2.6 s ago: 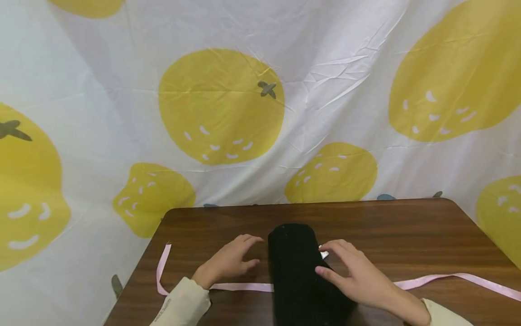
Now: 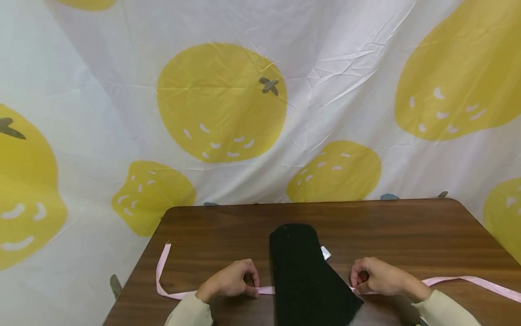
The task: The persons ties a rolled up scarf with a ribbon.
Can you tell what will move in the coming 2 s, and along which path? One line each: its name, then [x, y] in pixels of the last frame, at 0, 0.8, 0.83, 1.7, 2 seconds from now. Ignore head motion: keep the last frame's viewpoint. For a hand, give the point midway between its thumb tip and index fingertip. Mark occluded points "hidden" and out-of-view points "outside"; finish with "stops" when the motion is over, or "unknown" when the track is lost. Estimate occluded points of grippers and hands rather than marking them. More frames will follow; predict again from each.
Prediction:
pink ribbon: [268, 290] [268, 282] [268, 281] [267, 273] [267, 274]
left hand: [261, 284] [264, 275] [264, 275] [258, 266] [255, 266]
right hand: [352, 283] [347, 273] [347, 272] [352, 258] [355, 268]

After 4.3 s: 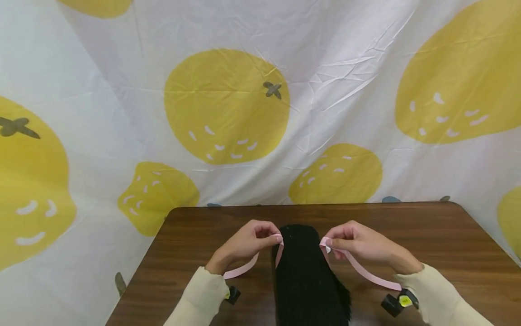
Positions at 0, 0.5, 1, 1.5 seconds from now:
pink ribbon: [279, 252] [284, 254] [287, 255] [289, 255]
left hand: [283, 237] [291, 237] [296, 238] [301, 233]
right hand: [325, 242] [320, 239] [316, 237] [309, 236]

